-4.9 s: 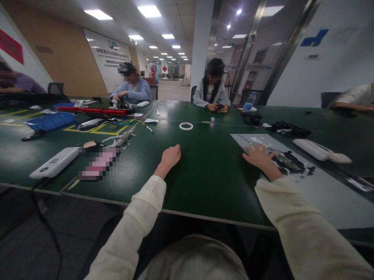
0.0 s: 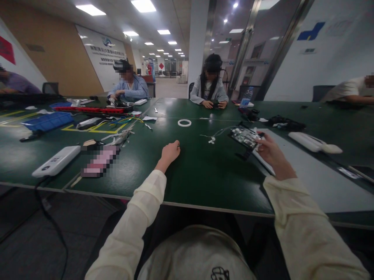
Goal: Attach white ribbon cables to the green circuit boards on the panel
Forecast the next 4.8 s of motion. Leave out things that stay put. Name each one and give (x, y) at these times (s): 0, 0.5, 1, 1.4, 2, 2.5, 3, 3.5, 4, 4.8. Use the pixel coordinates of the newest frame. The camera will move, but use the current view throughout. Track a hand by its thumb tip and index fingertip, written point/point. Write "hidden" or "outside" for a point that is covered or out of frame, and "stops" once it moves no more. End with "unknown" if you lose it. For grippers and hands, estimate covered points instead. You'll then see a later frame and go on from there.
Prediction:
green circuit board in black frame with cables: (245, 138) (230, 145) (226, 146) (222, 145) (222, 141) (219, 146) (211, 155) (211, 156) (211, 156) hidden
short white ribbon cable: (280, 161) (280, 161) (280, 161) (280, 161) (280, 161) (280, 161) (280, 161) (280, 161) (278, 149) hidden
left hand: (179, 148)/(179, 146) (193, 147)/(193, 140) (195, 153)/(197, 148) (200, 155)/(202, 149) (195, 142)/(197, 144) (188, 138)/(191, 142) (182, 147)/(184, 143) (179, 147)/(177, 138) (214, 143)/(213, 138) (217, 150)/(215, 143)
right hand: (256, 141)/(258, 133) (240, 147)/(239, 136) (236, 148)/(235, 138) (233, 147)/(232, 138) (231, 146)/(233, 137) (229, 149)/(230, 139) (220, 153)/(223, 140) (289, 152)/(290, 154) (278, 150)/(281, 155) (206, 143)/(210, 139)

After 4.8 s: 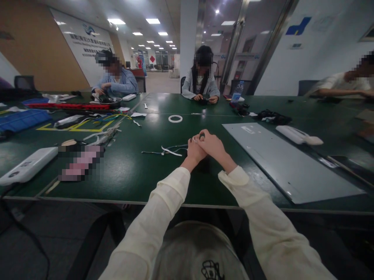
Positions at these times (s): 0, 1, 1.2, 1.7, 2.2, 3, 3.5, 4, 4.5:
gray metal panel: (279, 159) (279, 159) (279, 159) (279, 159) (279, 159) (281, 161) (272, 161) (243, 159) (232, 160)
green circuit board in black frame with cables: hidden (201, 153) (200, 154) (199, 154) (190, 139) (162, 118) (168, 121) (172, 122) (187, 104)
left hand: (207, 146)/(206, 139) (199, 160)/(201, 150) (199, 161)/(201, 150) (201, 162)/(199, 151) (190, 147)/(188, 135) (169, 126)/(157, 118) (175, 129)/(163, 121) (178, 131)/(168, 122) (195, 119)/(181, 102)
right hand: (196, 139)/(201, 135) (227, 141)/(230, 137) (227, 141)/(231, 135) (227, 141)/(228, 137) (226, 141)/(228, 137) (226, 141)/(228, 137) (223, 137)/(225, 133) (196, 146)/(193, 141) (191, 156)/(188, 161)

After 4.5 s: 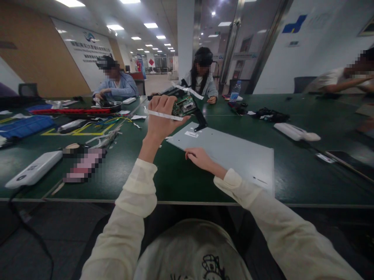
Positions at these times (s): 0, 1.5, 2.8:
gray metal panel: (228, 157) (198, 157) (198, 157)
green circuit board in black frame with cables: (182, 105) (199, 145) (198, 149)
left hand: (190, 119)/(176, 103) (199, 153)/(197, 140) (186, 153)/(189, 147)
right hand: (189, 155)/(187, 160) (205, 136)/(205, 133) (209, 145)/(210, 146)

